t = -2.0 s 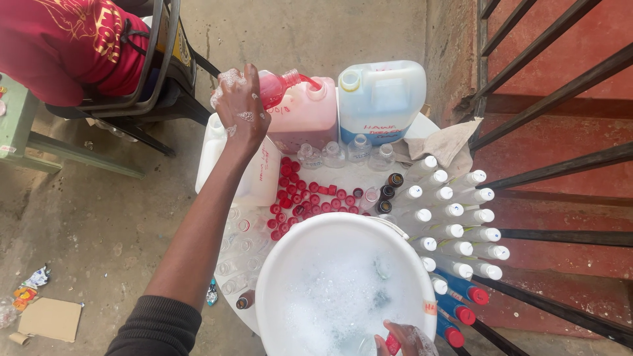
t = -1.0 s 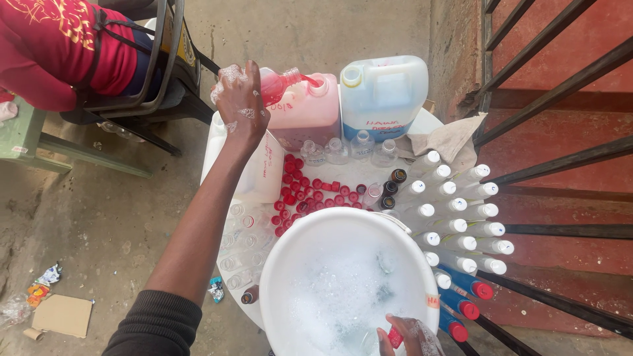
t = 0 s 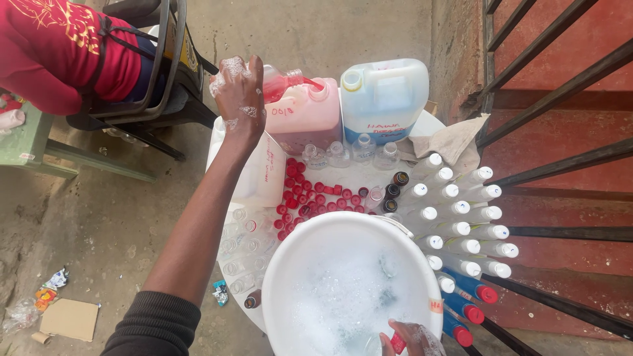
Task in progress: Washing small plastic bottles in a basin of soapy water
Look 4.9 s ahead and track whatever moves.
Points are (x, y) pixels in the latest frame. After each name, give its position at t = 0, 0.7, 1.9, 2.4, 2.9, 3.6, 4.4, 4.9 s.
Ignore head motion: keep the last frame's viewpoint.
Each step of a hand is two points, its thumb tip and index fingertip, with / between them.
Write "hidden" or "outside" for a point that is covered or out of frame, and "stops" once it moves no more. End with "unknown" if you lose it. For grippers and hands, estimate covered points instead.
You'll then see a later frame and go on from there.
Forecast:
clear round plastic bottle: (273, 84) (271, 79) (283, 76) (288, 73) (293, 74) (300, 73) (295, 77) (273, 164)
left hand: (243, 95)/(250, 66) (241, 86)/(251, 57) (257, 76)/(270, 51) (257, 68)/(271, 50) (274, 73)/(283, 49) (275, 71)/(289, 51) (258, 87)/(281, 68) (279, 179)/(259, 154)
right hand: (380, 336)/(393, 318) (381, 333)/(393, 321) (391, 352)/(395, 324) unknown

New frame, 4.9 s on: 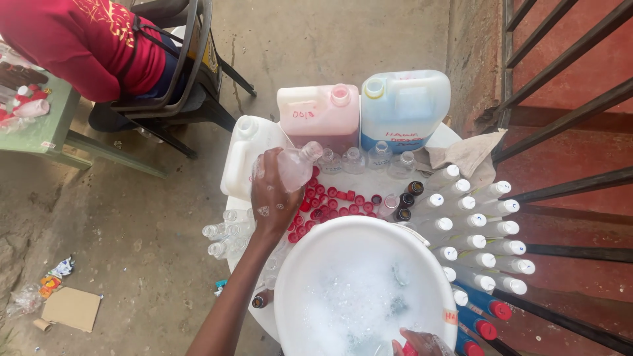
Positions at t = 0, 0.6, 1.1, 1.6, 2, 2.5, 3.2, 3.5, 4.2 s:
clear round plastic bottle: (295, 166) (232, 248) (207, 299) (220, 307) (223, 315) (226, 322) (230, 331) (222, 337) (203, 304)
red bottle cap: (409, 349) (404, 353) (383, 341) (239, 345) (191, 336) (191, 339) (212, 343) (203, 353) (184, 295)
left hand: (299, 181)/(282, 155) (226, 265)/(200, 247) (194, 328)/(169, 305) (204, 338)/(180, 312) (199, 344)/(183, 318) (190, 342)/(189, 315) (194, 351)/(201, 318) (197, 353)/(187, 327) (196, 311)/(178, 302)
right hand: (390, 342)/(405, 330) (389, 347)/(396, 336) (365, 333)/(387, 332) outside/(233, 333) (185, 348)/(181, 320) (185, 351)/(188, 323) outside/(196, 328) outside/(191, 335) outside/(231, 354)

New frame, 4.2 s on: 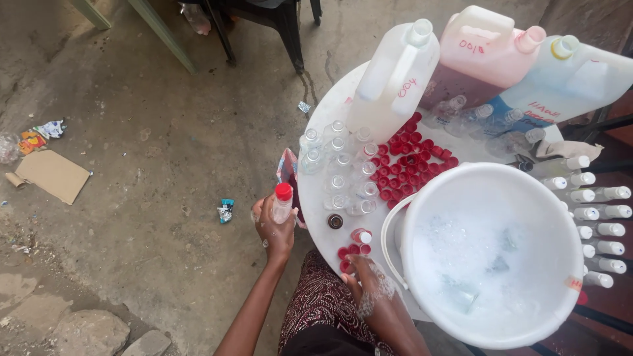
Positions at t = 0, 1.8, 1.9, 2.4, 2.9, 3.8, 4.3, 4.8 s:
clear round plastic bottle: (282, 209) (305, 196) stops
red bottle cap: (284, 191) (304, 188) stops
small flat labelled bottle: (358, 236) (359, 234) (356, 233) (358, 263) (365, 275) (511, 304) (522, 298) (519, 304)
white bottle cap: (365, 237) hidden hidden hidden (396, 285) (603, 347) (624, 335) (632, 346)
left hand: (294, 211)/(278, 196) (317, 205)/(300, 177) (316, 207)/(299, 176) (320, 221)/(294, 184) (301, 231)/(280, 200) (494, 273)/(496, 301) (503, 282)/(512, 301) (502, 288)/(512, 308)
right hand: (346, 274)/(345, 260) (366, 242)/(359, 238) (365, 250)/(359, 240) (372, 266)/(379, 260) (395, 287)/(390, 273) outside/(585, 331) outside/(597, 330) outside/(580, 334)

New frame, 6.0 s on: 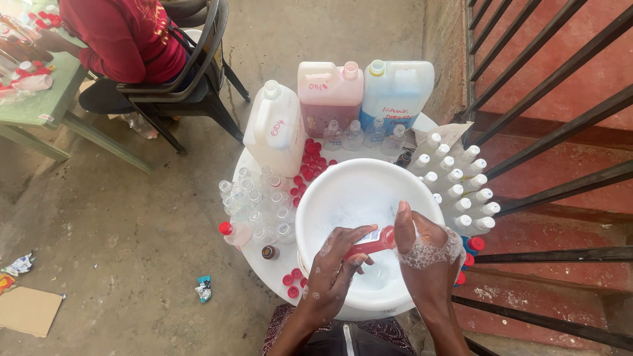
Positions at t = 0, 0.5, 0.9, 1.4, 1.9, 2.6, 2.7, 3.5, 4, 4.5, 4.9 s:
small flat labelled bottle: (368, 245) (349, 247) (347, 245) (349, 245) (352, 245) (349, 242) (347, 239) (334, 226) (320, 119) (332, 66) (331, 71)
white bottle cap: (388, 247) (381, 237) (373, 239) (379, 239) (377, 243) (375, 237) (395, 230) (431, 242) (436, 233) (428, 249) (421, 261)
left hand: (361, 252)/(373, 227) (333, 225)/(350, 244) (330, 225)/(346, 241) (328, 226)/(346, 243) (336, 222)/(350, 240) (336, 222)/(349, 238) (332, 222)/(344, 238) (319, 202)/(336, 222) (299, 120)/(320, 123) (319, 67)/(325, 68) (320, 71)/(326, 73)
right hand: (405, 207)/(410, 249) (365, 237)/(385, 239) (378, 253)/(363, 230) (374, 243)/(379, 241) (385, 248)/(366, 230) (377, 243)/(370, 226) (394, 235)/(383, 219) (426, 239)/(425, 230) (428, 231)/(433, 227) (419, 244)/(426, 238) (412, 259)/(421, 251)

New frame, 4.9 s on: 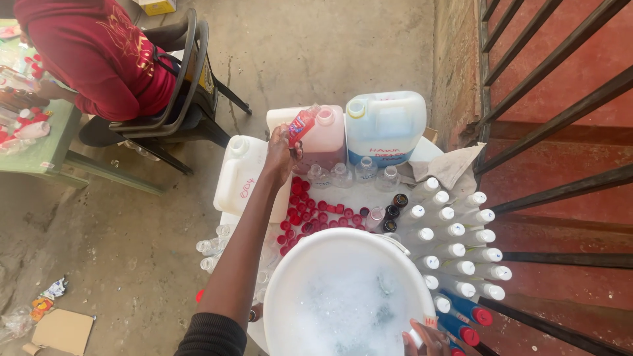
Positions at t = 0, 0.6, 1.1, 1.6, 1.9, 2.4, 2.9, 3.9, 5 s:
small flat labelled bottle: (300, 126) (303, 125) (300, 122) (298, 118) (296, 115) (297, 116) (304, 114) (284, 198) outside
left hand: (285, 128)/(294, 128) (287, 119)/(290, 133) (285, 115)/(287, 128) (284, 110)/(285, 121) (282, 106)/(283, 116) (284, 106)/(285, 113) (304, 107)/(295, 109) (271, 205)/(276, 195) outside/(189, 347)

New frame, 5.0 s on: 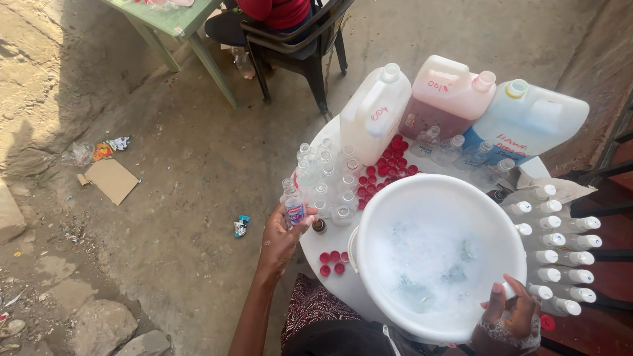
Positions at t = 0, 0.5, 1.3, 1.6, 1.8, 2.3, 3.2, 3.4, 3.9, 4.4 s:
clear round plastic bottle: (298, 197) (298, 197) (298, 197) (298, 197) (297, 193) (281, 187) (347, 225) (343, 226) (340, 227) (345, 230)
red bottle cap: (292, 188) (292, 188) (292, 188) (292, 188) (291, 184) (272, 178) (357, 214) (352, 215) stops
small flat labelled bottle: (294, 207) (250, 216) (283, 206) (284, 201) (284, 198) (271, 198) (336, 247) (332, 250) stops
white bottle cap: (507, 290) (502, 294) (506, 289) (504, 290) (506, 291) (502, 293) (386, 255) (361, 262) (343, 262) (345, 261)
left hand: (310, 218)/(306, 202) (274, 212)/(265, 212) (297, 208)/(284, 198) (300, 203)/(285, 189) (300, 200)/(285, 191) (288, 193)/(273, 193) (344, 233)/(339, 225) (336, 240)/(329, 237) (335, 245)/(332, 234) (341, 244)/(334, 235)
right hand: (501, 280)/(507, 276) (496, 281)/(502, 281) (501, 279)/(508, 278) (498, 281)/(507, 278) (497, 279)/(504, 280) (495, 283)/(505, 281) (376, 265)/(382, 243) (354, 273)/(357, 248) (339, 275)/(341, 254) (329, 283)/(358, 239)

